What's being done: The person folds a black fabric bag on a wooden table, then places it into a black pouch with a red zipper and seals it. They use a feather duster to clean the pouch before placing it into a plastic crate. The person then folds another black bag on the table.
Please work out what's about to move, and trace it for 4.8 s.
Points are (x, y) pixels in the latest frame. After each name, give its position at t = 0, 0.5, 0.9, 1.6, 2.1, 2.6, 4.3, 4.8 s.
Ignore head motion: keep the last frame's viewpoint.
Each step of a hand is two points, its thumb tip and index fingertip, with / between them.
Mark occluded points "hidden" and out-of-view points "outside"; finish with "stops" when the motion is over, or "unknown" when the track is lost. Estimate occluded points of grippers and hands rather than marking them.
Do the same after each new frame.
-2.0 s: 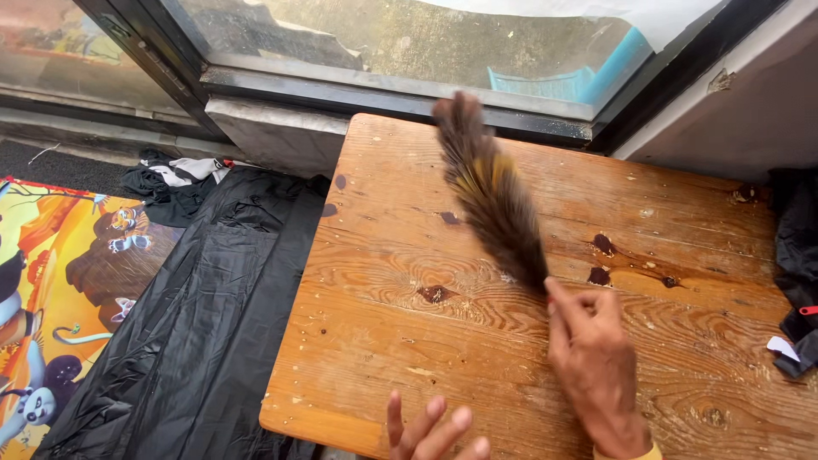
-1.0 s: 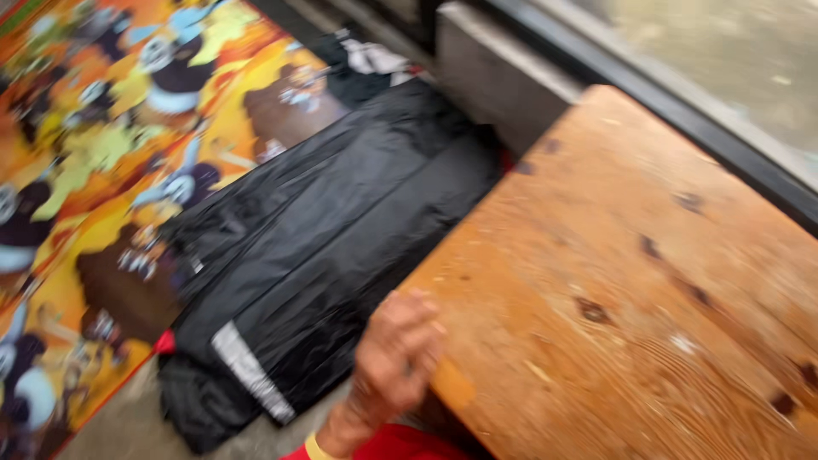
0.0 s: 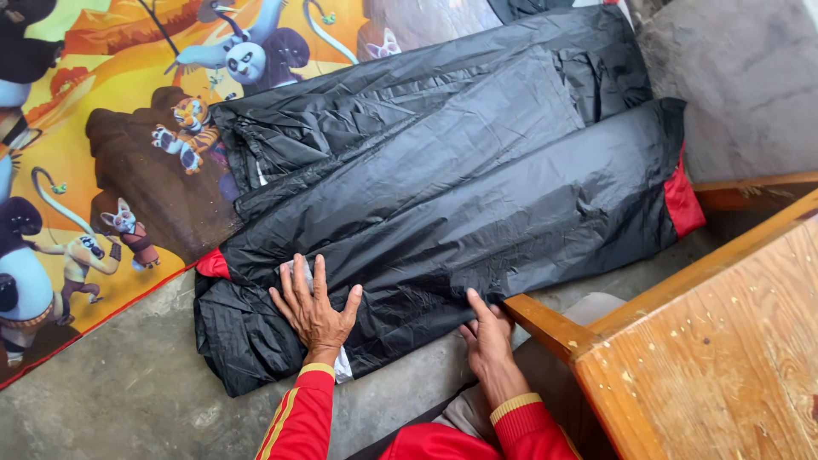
black fabric bag with silver stripe and red patch: (486, 230) (499, 243) (494, 248) (464, 251) (493, 228) (484, 233) (370, 257) (374, 240)
left hand: (359, 287)/(319, 257) (324, 296)/(304, 272) (275, 354)/(312, 331) (286, 373)/(297, 360) (352, 374)/(382, 347) unknown
right hand: (467, 289)/(480, 302) (480, 296)/(464, 289) (474, 295)/(450, 290) (483, 288)/(475, 289) (462, 277)/(457, 266) (436, 286)/(428, 280) (489, 262)/(492, 255) (467, 279)/(497, 255)

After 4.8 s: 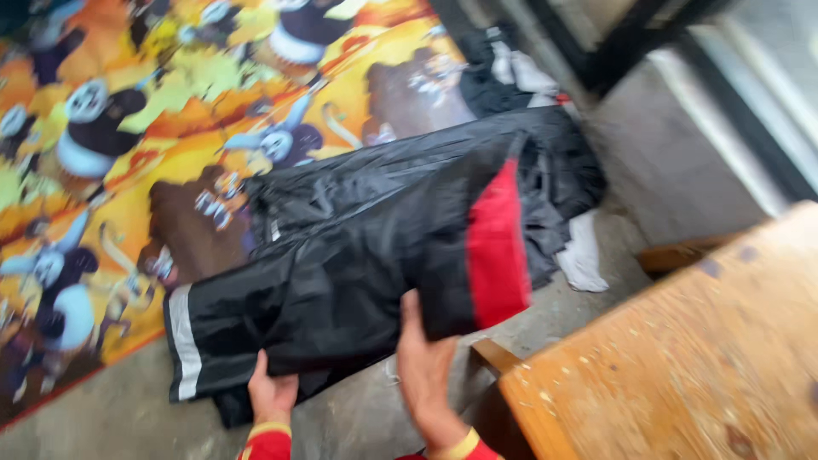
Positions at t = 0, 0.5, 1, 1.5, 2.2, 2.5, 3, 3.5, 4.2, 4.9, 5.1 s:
black fabric bag with silver stripe and red patch: (358, 281) (678, 378) outside outside outside stops
left hand: (261, 355)/(272, 342) (366, 280)/(377, 261) (702, 412)/(686, 392) (647, 376)/(646, 350) outside outside outside outside outside outside outside
right hand: (412, 303)/(446, 290) outside outside outside outside outside outside outside outside outside outside

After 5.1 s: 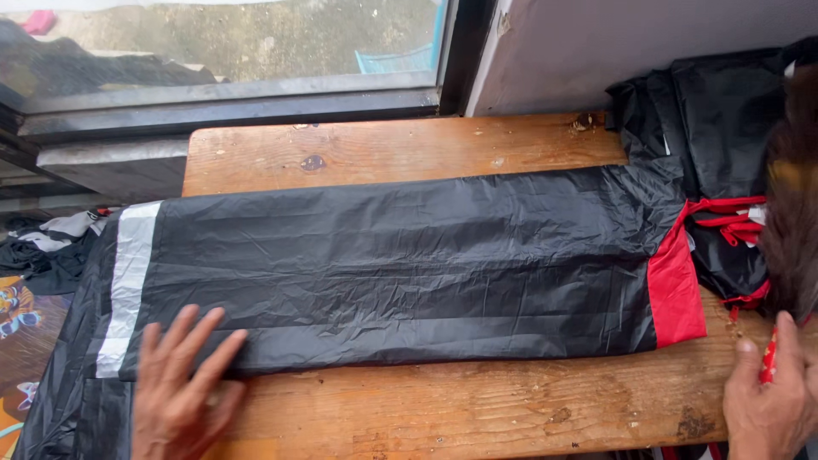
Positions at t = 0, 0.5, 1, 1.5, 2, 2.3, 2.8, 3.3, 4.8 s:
brown feather duster with red handle: (795, 224) (775, 223) (775, 223) (775, 223) (775, 223) (775, 223) (775, 223) (775, 223) (574, 220)
black fabric bag with silver stripe and red patch: (403, 271) (392, 269) (397, 328) (389, 260) (391, 287) (410, 291) (403, 284) stops
left hand: (241, 373)/(242, 336) (168, 350)/(202, 329) (97, 316)/(117, 294) (177, 254)/(119, 204) (132, 364)/(120, 343) (157, 363)/(138, 348) (231, 342)/(206, 291) (368, 458)/(389, 396) (421, 293)/(408, 230)
right hand: (751, 343)/(790, 315) (604, 339)/(571, 290) (705, 335)/(668, 268) (613, 246)/(681, 186) (614, 347)/(678, 331) (635, 346)/(728, 319) (544, 308)/(589, 269) (586, 307)/(632, 271) (619, 328)/(615, 290)

